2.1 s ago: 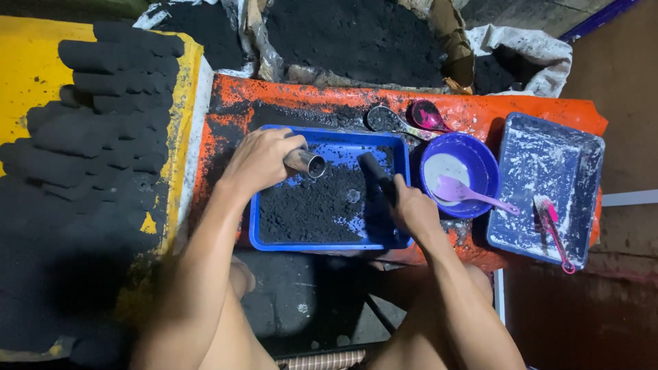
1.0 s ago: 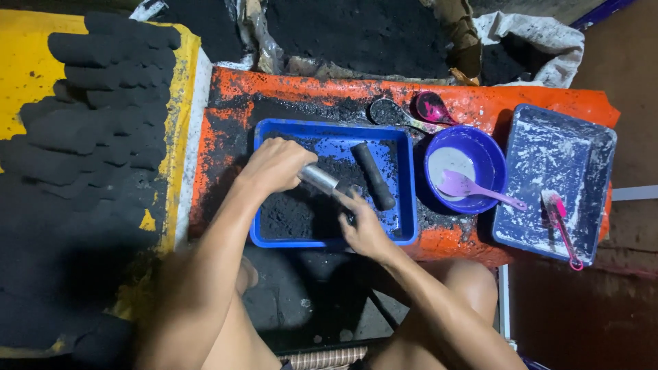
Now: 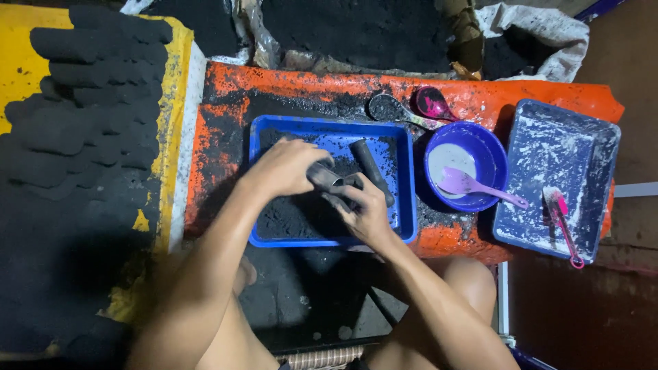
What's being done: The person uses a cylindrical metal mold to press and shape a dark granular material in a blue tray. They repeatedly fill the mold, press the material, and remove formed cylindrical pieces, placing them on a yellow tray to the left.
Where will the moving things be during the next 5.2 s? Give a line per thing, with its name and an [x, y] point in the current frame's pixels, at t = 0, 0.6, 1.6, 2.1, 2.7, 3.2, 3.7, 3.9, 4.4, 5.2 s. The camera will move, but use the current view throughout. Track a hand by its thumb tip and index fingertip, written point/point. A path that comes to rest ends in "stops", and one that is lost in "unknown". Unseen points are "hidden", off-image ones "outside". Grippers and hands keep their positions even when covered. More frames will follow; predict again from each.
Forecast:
cylindrical metal mold tube: [320, 175] [317, 174] [314, 178] [334, 168] [334, 164] [333, 163] [318, 173] [316, 171] [322, 167] [314, 173]
left hand: [311, 185]/[329, 162] [307, 184]/[316, 177] [308, 189]/[320, 178] [323, 181]/[344, 154] [318, 165]/[340, 146] [316, 168]/[341, 145] [317, 184]/[316, 180] [312, 184]/[324, 161] [318, 181]/[322, 151] [311, 182]/[308, 182]
right hand: [331, 195]/[329, 192] [336, 207]/[325, 183] [335, 198]/[328, 182] [337, 183]/[338, 180] [341, 181]/[341, 175] [369, 153]/[360, 167] [343, 191]/[335, 177] [321, 190]/[319, 182] [346, 166]/[353, 169] [335, 196]/[319, 181]

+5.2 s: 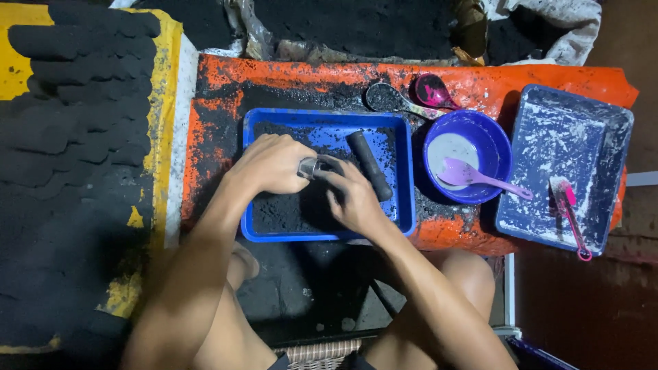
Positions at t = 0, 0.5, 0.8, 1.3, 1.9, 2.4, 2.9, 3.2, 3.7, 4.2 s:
cylindrical metal mold tube: [306, 168] [310, 123] [288, 140] [299, 141] [321, 145] [314, 129] [298, 134] [300, 145] [298, 142] [302, 119]
left hand: [302, 177]/[301, 177] [318, 138]/[317, 122] [289, 107]/[288, 124] [307, 117]/[301, 125] [314, 115]/[317, 124] [309, 101]/[304, 108] [301, 101]/[286, 122] [311, 112]/[304, 126] [297, 105]/[297, 123] [331, 113]/[297, 106]
right hand: [327, 191]/[311, 176] [352, 149]/[336, 158] [317, 191]/[306, 170] [292, 207]/[297, 173] [334, 182]/[334, 161] [316, 163]/[321, 153] [346, 182]/[321, 145] [292, 196]/[292, 187] [324, 184]/[320, 162] [325, 163]/[331, 157]

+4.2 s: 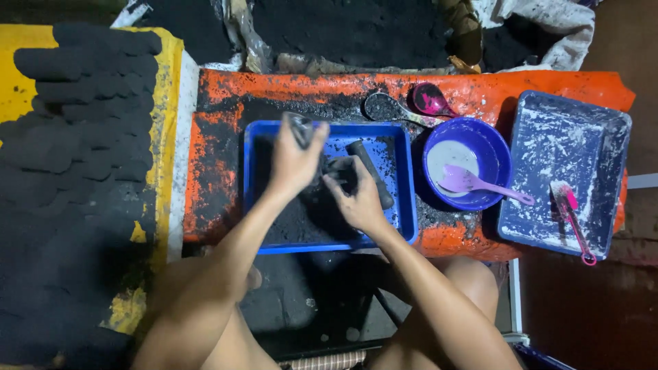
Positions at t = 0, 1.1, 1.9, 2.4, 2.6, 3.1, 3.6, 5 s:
cylindrical metal mold tube: [301, 132] [320, 169] [328, 160] [338, 157] [337, 159] [330, 160] [334, 161] [307, 177]
left hand: [330, 125]/[296, 118] [318, 176]/[325, 160] [322, 170]/[328, 150] [337, 174]/[339, 143] [333, 177]/[336, 142] [323, 175]/[331, 152] [317, 167]/[330, 152] [308, 194]/[308, 184]
right hand: [325, 174]/[331, 168] [338, 163]/[330, 172] [355, 157]/[352, 161] [355, 160]/[354, 156] [346, 172]/[347, 167] [341, 165]/[342, 164] [370, 153]/[355, 153] [323, 197]/[313, 188]

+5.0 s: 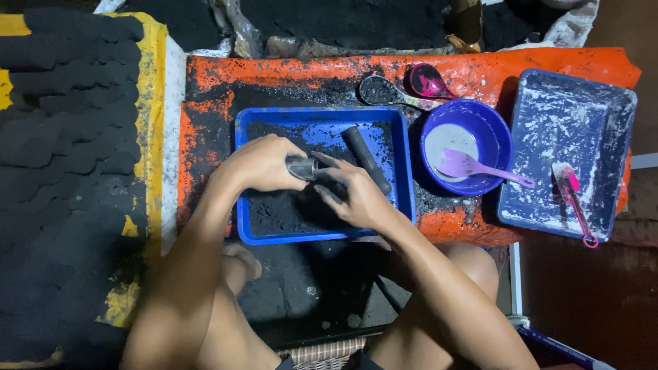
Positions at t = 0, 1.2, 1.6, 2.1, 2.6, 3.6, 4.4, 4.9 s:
cylindrical metal mold tube: [300, 168] [396, 148] [397, 180] [387, 178] [378, 169] [350, 161] stops
left hand: [301, 185]/[302, 175] [357, 197]/[353, 170] [361, 198]/[369, 175] [317, 177]/[313, 164] [315, 190]/[303, 165] [349, 174]/[349, 141] [341, 166]/[355, 148] [356, 168]/[357, 138]
right hand: [317, 187]/[306, 178] [381, 148]/[395, 140] [373, 182]/[387, 169] [373, 185]/[388, 167] [364, 180]/[375, 167] [338, 175]/[349, 166] stops

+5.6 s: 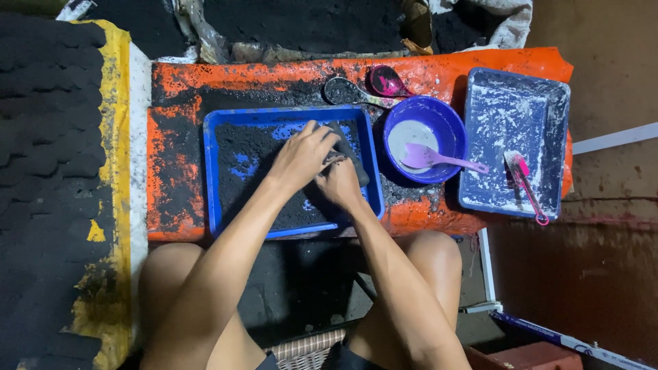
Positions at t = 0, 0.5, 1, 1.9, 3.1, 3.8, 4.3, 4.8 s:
cylindrical metal mold tube: [329, 160] [317, 155] [316, 154] [316, 157] [325, 163] [323, 162] [316, 156] [316, 156]
left hand: [326, 157]/[328, 143] [316, 194]/[286, 128] [294, 181]/[287, 162] [270, 175]/[261, 162] [324, 156]/[327, 138] [315, 158]/[314, 132] [306, 139]/[298, 134] [277, 166]/[273, 159]
right hand: [316, 163]/[325, 173] [307, 168]/[316, 160] [307, 169]/[316, 153] [311, 173]/[317, 156] [315, 172]/[320, 164] [309, 167]/[318, 161] [307, 170]/[314, 156] [306, 168]/[314, 156]

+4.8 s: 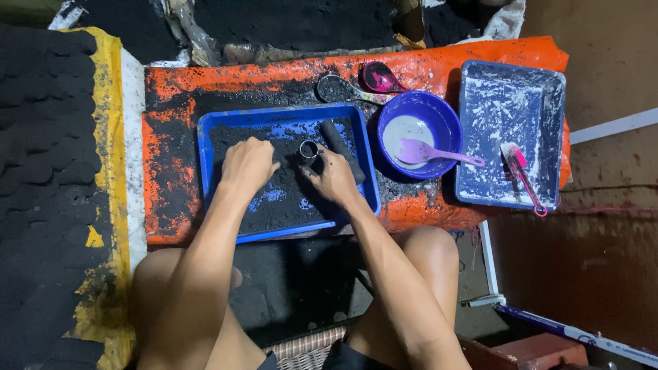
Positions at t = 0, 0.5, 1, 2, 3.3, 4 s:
cylindrical metal mold tube: [309, 154] [310, 153] [309, 154] [320, 150] [292, 165] [285, 170]
black plunger rod: [341, 151] [341, 151] [341, 151] [341, 151] [326, 134] [285, 161]
left hand: [271, 166]/[267, 159] [300, 162]/[297, 147] [302, 162]/[300, 141] [271, 174]/[269, 162] [298, 178]/[290, 156] [294, 176]/[290, 159]
right hand: [300, 167]/[308, 155] [299, 168]/[308, 155] [299, 164]/[307, 156] [313, 168]/[322, 155] [334, 138]/[343, 132] [300, 159]/[305, 150]

